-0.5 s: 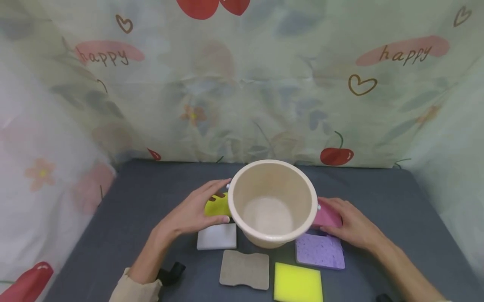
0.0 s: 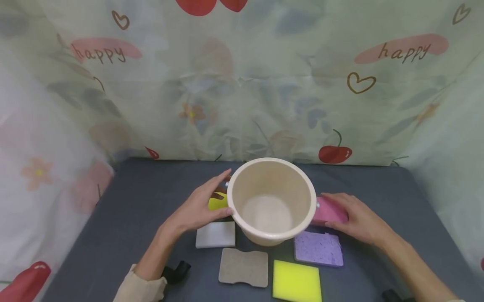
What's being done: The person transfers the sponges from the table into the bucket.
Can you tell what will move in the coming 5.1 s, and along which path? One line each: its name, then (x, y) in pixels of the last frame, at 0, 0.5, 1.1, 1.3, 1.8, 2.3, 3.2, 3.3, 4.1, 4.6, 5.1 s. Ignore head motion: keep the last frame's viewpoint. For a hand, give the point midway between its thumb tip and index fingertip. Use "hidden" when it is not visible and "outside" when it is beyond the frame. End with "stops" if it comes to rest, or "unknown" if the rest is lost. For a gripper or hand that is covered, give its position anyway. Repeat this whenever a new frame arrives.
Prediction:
pink sponge: (329, 211) (337, 200) (342, 190) (345, 187) (348, 177) (338, 175) (303, 174) (299, 176) (278, 180) (269, 183) (267, 187)
right hand: (321, 207) (331, 199) (337, 192) (340, 188) (343, 179) (332, 178) (299, 177) (297, 176) (278, 179) (271, 181) (270, 185)

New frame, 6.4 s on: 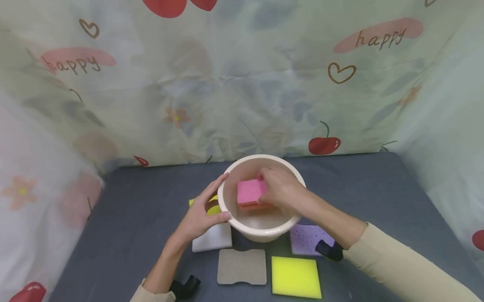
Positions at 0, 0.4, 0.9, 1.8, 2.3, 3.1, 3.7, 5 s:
pink sponge: (256, 193) (260, 206) stops
right hand: (260, 188) (260, 186) (260, 182) (275, 189) (294, 196) (312, 205) (316, 221) (312, 236)

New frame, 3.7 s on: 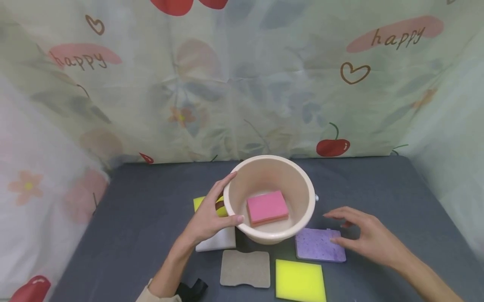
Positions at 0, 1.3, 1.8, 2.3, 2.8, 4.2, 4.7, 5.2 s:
purple porous sponge: (320, 245) (321, 243) (327, 237) (344, 230) (356, 223) (327, 203) (302, 194) (287, 194)
right hand: (324, 226) (318, 240) (325, 235) (340, 228) (355, 223) (325, 203) (302, 193) (287, 193)

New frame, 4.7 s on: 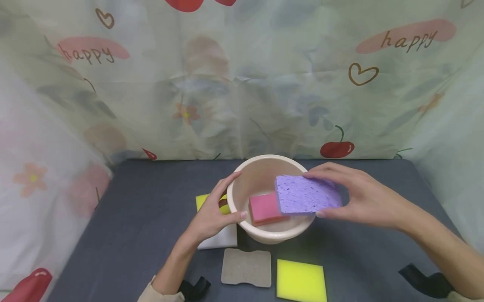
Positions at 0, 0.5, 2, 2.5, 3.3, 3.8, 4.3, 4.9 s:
purple porous sponge: (309, 195) (293, 194) (268, 212) (269, 213) stops
right hand: (308, 194) (293, 193) (271, 208) (271, 211) (270, 205) (283, 212) (300, 232) (307, 252)

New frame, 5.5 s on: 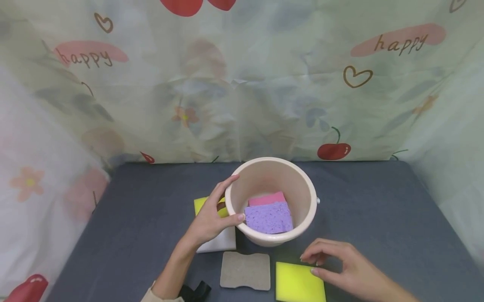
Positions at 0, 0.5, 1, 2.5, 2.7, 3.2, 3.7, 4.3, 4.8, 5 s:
bright yellow sponge with green backing: (300, 283) (300, 283) (300, 283) (299, 285) (300, 288) (302, 291) (306, 288) (306, 253) (298, 223) (292, 215)
right hand: (305, 260) (302, 267) (299, 272) (293, 275) (295, 278) (296, 283) (301, 279) (303, 247) (296, 220) (289, 212)

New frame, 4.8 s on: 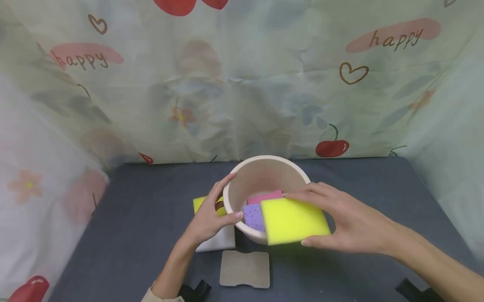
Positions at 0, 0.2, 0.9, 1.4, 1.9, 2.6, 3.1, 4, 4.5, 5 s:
bright yellow sponge with green backing: (294, 221) (288, 213) (274, 195) (270, 189) (266, 189) (262, 189) (267, 194) stops
left hand: (239, 192) (239, 192) (239, 192) (239, 192) (239, 192) (239, 193) (239, 192) (235, 193) (217, 196) (208, 200)
right hand: (292, 217) (285, 210) (272, 192) (269, 186) (267, 186) (263, 188) (264, 189) (278, 181) (293, 175) (302, 177)

